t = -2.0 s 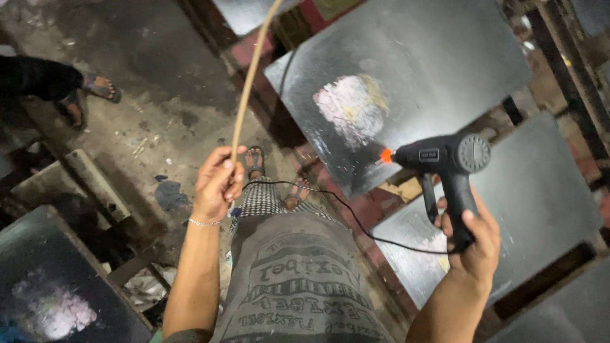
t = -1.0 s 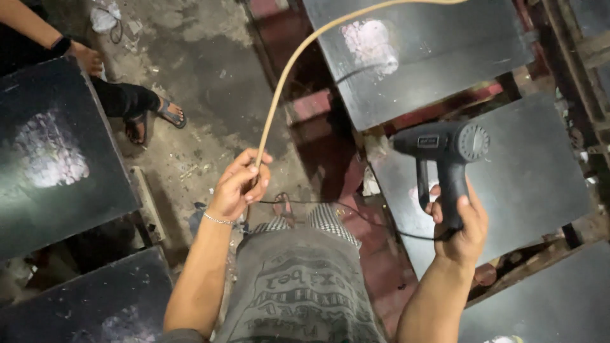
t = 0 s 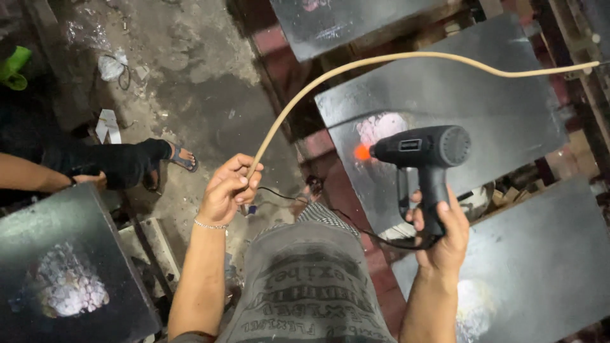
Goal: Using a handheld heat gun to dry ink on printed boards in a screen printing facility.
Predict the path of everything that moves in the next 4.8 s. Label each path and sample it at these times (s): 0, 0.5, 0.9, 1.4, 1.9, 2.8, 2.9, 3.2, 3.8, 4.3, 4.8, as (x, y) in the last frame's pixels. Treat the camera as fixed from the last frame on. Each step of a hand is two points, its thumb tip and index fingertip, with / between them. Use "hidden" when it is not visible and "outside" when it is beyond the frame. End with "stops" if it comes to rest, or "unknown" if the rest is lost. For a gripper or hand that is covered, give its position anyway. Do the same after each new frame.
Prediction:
left hand: (245, 179)/(258, 164) (219, 114)/(235, 102) (198, 18)/(216, 9) outside outside outside outside outside outside outside outside
right hand: (444, 205)/(440, 176) (410, 134)/(410, 107) (377, 67)/(381, 47) outside outside outside outside outside outside outside outside

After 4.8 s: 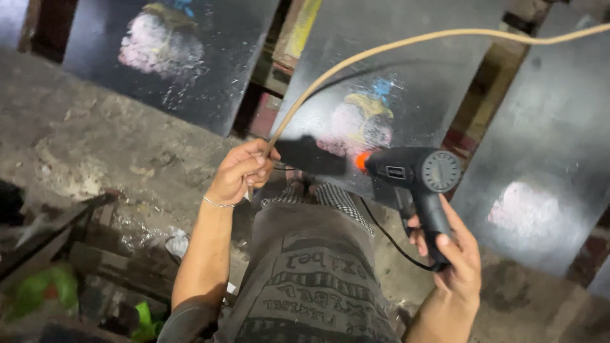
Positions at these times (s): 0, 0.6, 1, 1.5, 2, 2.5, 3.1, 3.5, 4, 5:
left hand: (264, 159)/(276, 157) (175, 184)/(187, 172) (79, 127)/(93, 116) (34, 74)/(53, 65) (31, 64)/(50, 55) (28, 65)/(45, 55) (12, 63)/(28, 53) (16, 62)/(34, 53) (10, 62)/(27, 49) outside
right hand: (441, 238)/(440, 193) (355, 196)/(348, 153) (242, 146)/(247, 108) (206, 93)/(223, 57) (223, 44)/(248, 9) (183, 92)/(201, 52) (108, 92)/(131, 54) (173, 87)/(204, 46) (148, 33)/outside (139, 40)/(167, 5)

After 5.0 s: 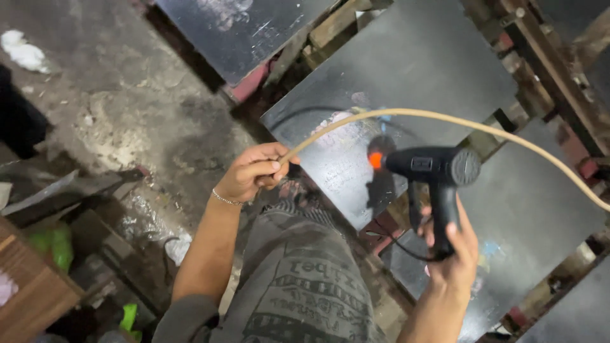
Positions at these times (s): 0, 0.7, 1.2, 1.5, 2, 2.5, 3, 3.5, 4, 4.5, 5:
left hand: (279, 167)/(295, 162) (209, 180)/(232, 173) (49, 71)/(80, 78) outside outside outside outside outside outside outside outside
right hand: (451, 226)/(453, 190) (349, 210)/(350, 167) (236, 72)/(256, 47) (227, 29)/(253, 12) outside outside outside outside outside outside outside

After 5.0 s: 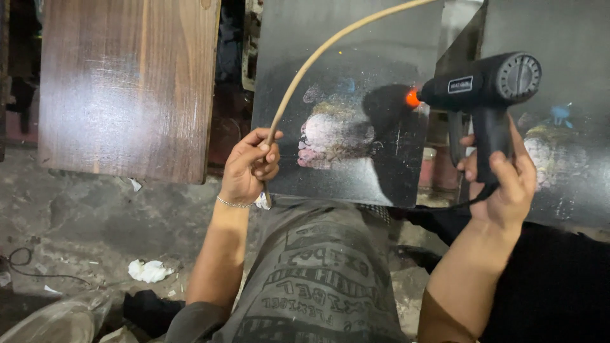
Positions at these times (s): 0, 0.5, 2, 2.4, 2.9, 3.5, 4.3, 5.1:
left hand: (268, 144)/(280, 135) (270, 137)/(281, 128) (270, 135)/(282, 120) (271, 134)/(283, 119) (264, 147)/(279, 140) (231, 227)/(246, 228) (1, 288)/(22, 291) outside
right hand: (495, 156)/(501, 113) (495, 191)/(497, 144) (451, 154)/(449, 105) (464, 152)/(459, 104) (501, 191)/(498, 144) (428, 265)/(424, 224) (182, 197)/(192, 171) (103, 125)/(122, 101)

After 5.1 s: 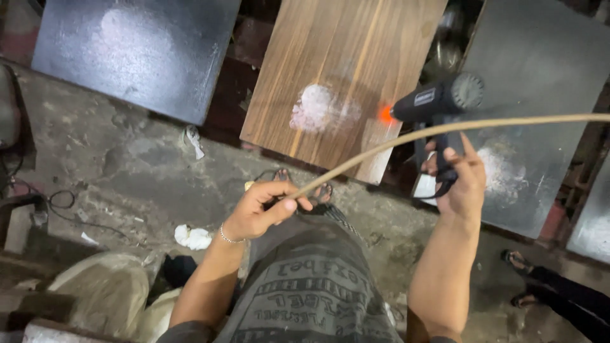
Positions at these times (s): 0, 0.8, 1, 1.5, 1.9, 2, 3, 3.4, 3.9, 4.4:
left hand: (296, 200)/(308, 206) (304, 186)/(320, 183) (307, 191)/(323, 187) (313, 198)/(328, 193) (313, 201)/(326, 195) (312, 202)/(325, 196) (304, 197)/(316, 190) (297, 197)/(307, 190) (295, 232)/(302, 237) (224, 238)/(228, 243)
right hand: (447, 151)/(446, 131) (447, 178)/(445, 150) (453, 149)/(456, 123) (455, 174)/(452, 146) (452, 174)/(448, 144) (453, 166)/(450, 136) (455, 178)/(448, 148) (459, 190)/(449, 157) (429, 174)/(415, 142) (334, 185)/(323, 162)

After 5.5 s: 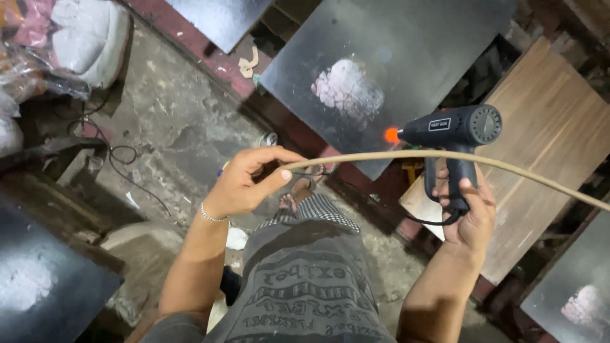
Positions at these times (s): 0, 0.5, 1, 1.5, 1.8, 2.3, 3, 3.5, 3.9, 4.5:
left hand: (293, 173)/(308, 165) (292, 121)/(307, 117) (290, 103)/(305, 94) (303, 94)/(317, 88) (307, 84)/(321, 84) (311, 83)/(326, 82) (312, 93)/(326, 87) (310, 83)/(321, 80) (300, 82)/(315, 70) (180, 58)/(181, 58)
right hand: (464, 183)/(459, 163) (477, 145)/(477, 131) (447, 177)/(446, 160) (461, 170)/(461, 154) (482, 137)/(482, 124) (474, 142)/(470, 130) (452, 180)/(459, 160) (486, 132)/(481, 126) (472, 139)/(464, 126) (352, 135)/(351, 126)

